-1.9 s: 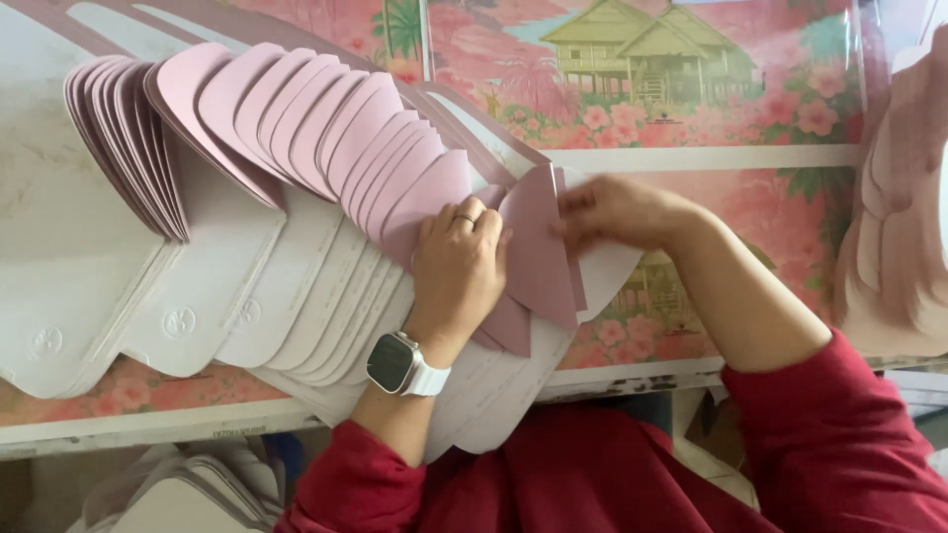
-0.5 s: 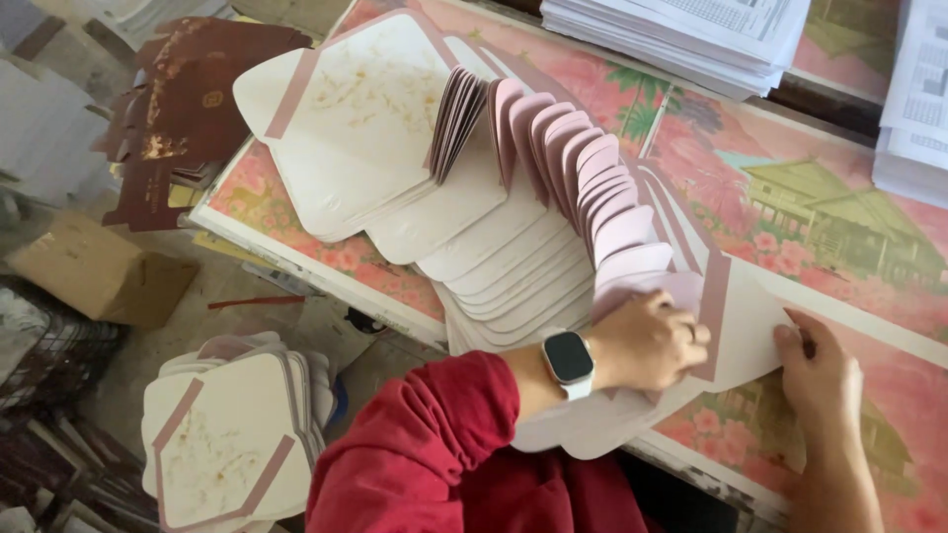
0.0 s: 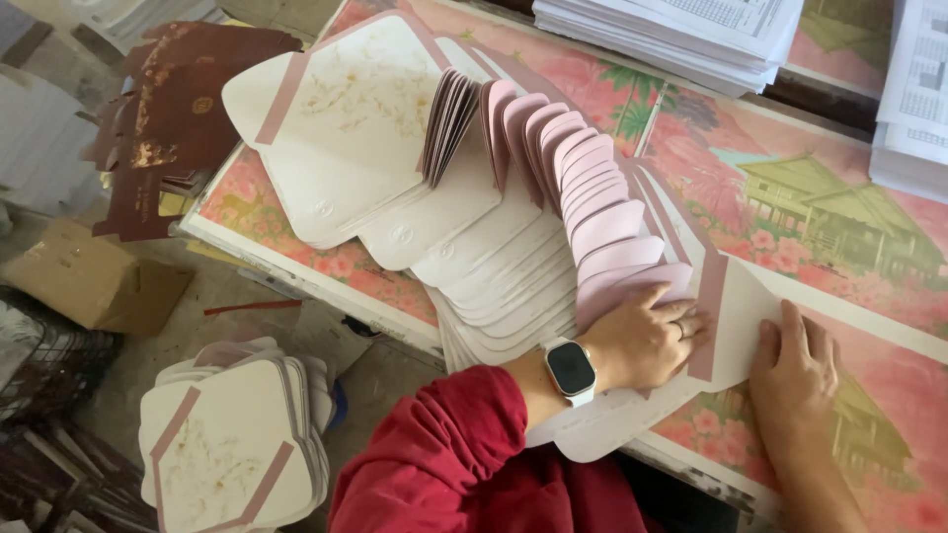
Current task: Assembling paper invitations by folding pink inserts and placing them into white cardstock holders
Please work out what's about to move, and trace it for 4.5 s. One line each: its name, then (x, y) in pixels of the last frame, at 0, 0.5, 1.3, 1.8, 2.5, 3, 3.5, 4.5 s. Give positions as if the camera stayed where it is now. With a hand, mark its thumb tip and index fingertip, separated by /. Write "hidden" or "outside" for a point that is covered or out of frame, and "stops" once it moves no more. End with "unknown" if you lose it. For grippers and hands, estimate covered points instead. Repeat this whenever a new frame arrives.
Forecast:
stack of pink and white invitation holders: (507, 237) (506, 229) (513, 212) (506, 210) (500, 214) (508, 227) (514, 225) (534, 215)
left hand: (688, 354)/(713, 330) (686, 348)/(706, 342) (677, 289)/(655, 286) (674, 289)/(656, 286) (673, 295)/(659, 276) (710, 363)/(707, 363) (697, 372)/(724, 345) (692, 289)/(658, 287)
right hand: (773, 328)/(788, 304) (788, 273)/(780, 246) (711, 270)/(705, 259) (703, 300)/(692, 296) (712, 365)/(720, 376) (766, 334)/(774, 318) (761, 336)/(785, 313) (718, 279)/(729, 247)

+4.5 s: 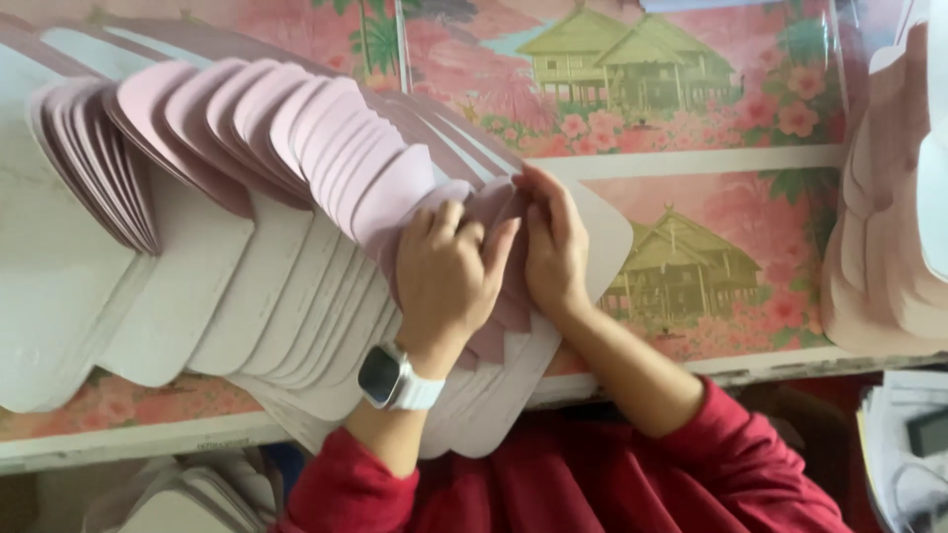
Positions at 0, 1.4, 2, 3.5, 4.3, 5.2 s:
stack of pink and white invitation holders: (304, 237) (311, 249) (315, 246) (259, 241) (274, 246) (273, 264)
left hand: (514, 235)/(484, 245) (498, 239)/(480, 236) (566, 293)/(568, 288) (497, 243)/(472, 236) (493, 245)/(478, 248) (488, 237)/(474, 242)
right hand: (539, 203)/(532, 165) (544, 295)/(542, 301) (608, 223)/(614, 202) (552, 171)/(535, 160) (538, 252)/(530, 252) (550, 324)/(546, 336)

